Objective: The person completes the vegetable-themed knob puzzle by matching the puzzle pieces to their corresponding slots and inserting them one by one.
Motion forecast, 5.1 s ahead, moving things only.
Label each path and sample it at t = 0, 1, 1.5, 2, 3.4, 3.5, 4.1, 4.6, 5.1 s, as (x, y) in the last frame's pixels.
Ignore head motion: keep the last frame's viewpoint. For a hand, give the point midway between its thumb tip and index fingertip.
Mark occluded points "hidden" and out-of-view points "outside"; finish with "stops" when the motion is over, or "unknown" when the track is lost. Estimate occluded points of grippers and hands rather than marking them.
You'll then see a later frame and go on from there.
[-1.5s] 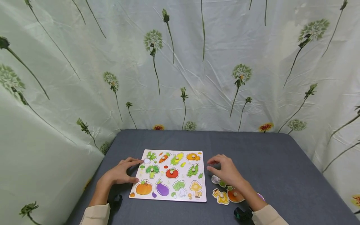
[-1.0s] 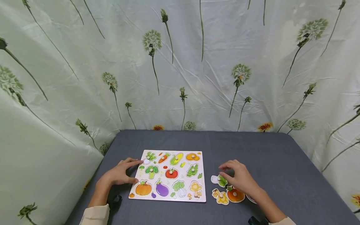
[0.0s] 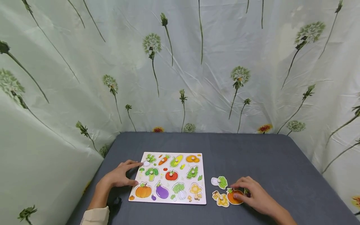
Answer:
orange pumpkin puzzle piece: (235, 197) (236, 194) (230, 185) (213, 178) (168, 182) (166, 183) (153, 184) (147, 188) (143, 190)
right hand: (231, 192) (234, 195) (228, 186) (210, 180) (164, 183) (162, 184) (149, 186) (144, 189) (139, 191)

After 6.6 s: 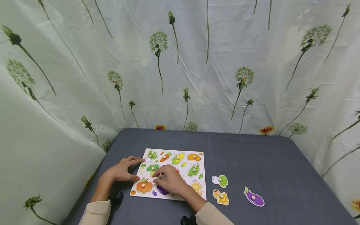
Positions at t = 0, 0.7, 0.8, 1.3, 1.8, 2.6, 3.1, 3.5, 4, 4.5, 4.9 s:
purple eggplant puzzle piece: (255, 198) (255, 198) (255, 198) (255, 198) (255, 198) (255, 197) (253, 196) (247, 188) (235, 180) (223, 174) (211, 174)
right hand: (151, 181) (181, 173) (186, 174) (216, 177) (240, 183) (251, 198) (251, 199) (245, 191) (233, 184) (222, 178) (210, 177)

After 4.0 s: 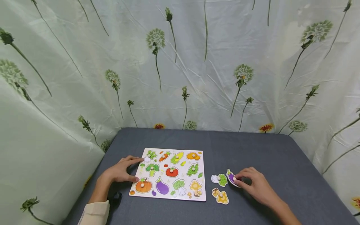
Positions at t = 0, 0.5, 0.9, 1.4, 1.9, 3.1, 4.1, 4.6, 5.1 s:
purple eggplant puzzle piece: (234, 179) (223, 173) (210, 174) (196, 176) (181, 178) (162, 187) stops
right hand: (232, 183) (222, 177) (209, 177) (194, 179) (178, 181) (158, 190) (157, 190) (178, 187) (211, 179)

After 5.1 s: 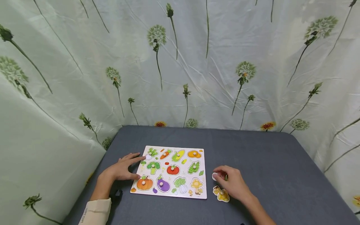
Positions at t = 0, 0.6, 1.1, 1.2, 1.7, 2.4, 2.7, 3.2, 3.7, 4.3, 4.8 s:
green and white cabbage puzzle piece: (219, 177) (219, 177) (220, 176) (220, 176) (221, 176) (221, 172) (215, 171) (203, 173) (193, 174) (184, 180) (180, 184)
right hand: (212, 177) (221, 179) (218, 178) (218, 178) (220, 178) (220, 174) (214, 174) (202, 175) (191, 177) (183, 182) (177, 186)

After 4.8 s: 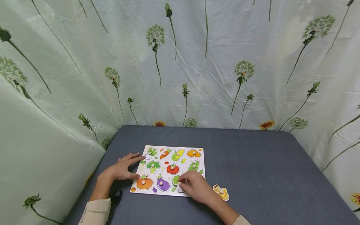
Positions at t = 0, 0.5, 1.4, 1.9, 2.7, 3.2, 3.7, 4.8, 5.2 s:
right hand: (177, 186) (177, 186) (178, 186) (178, 186) (178, 186) (181, 185) (196, 181) (217, 186) (217, 192)

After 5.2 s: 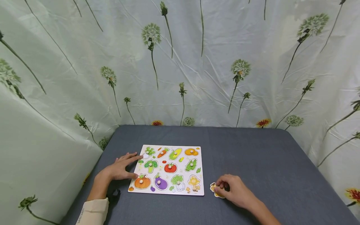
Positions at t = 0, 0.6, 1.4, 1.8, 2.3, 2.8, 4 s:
yellow mushroom puzzle piece: (218, 190) (219, 187) (220, 177) (216, 175) (211, 173) (203, 174) hidden
right hand: (214, 190) (217, 190) (218, 179) (214, 177) (209, 175) (201, 176) unknown

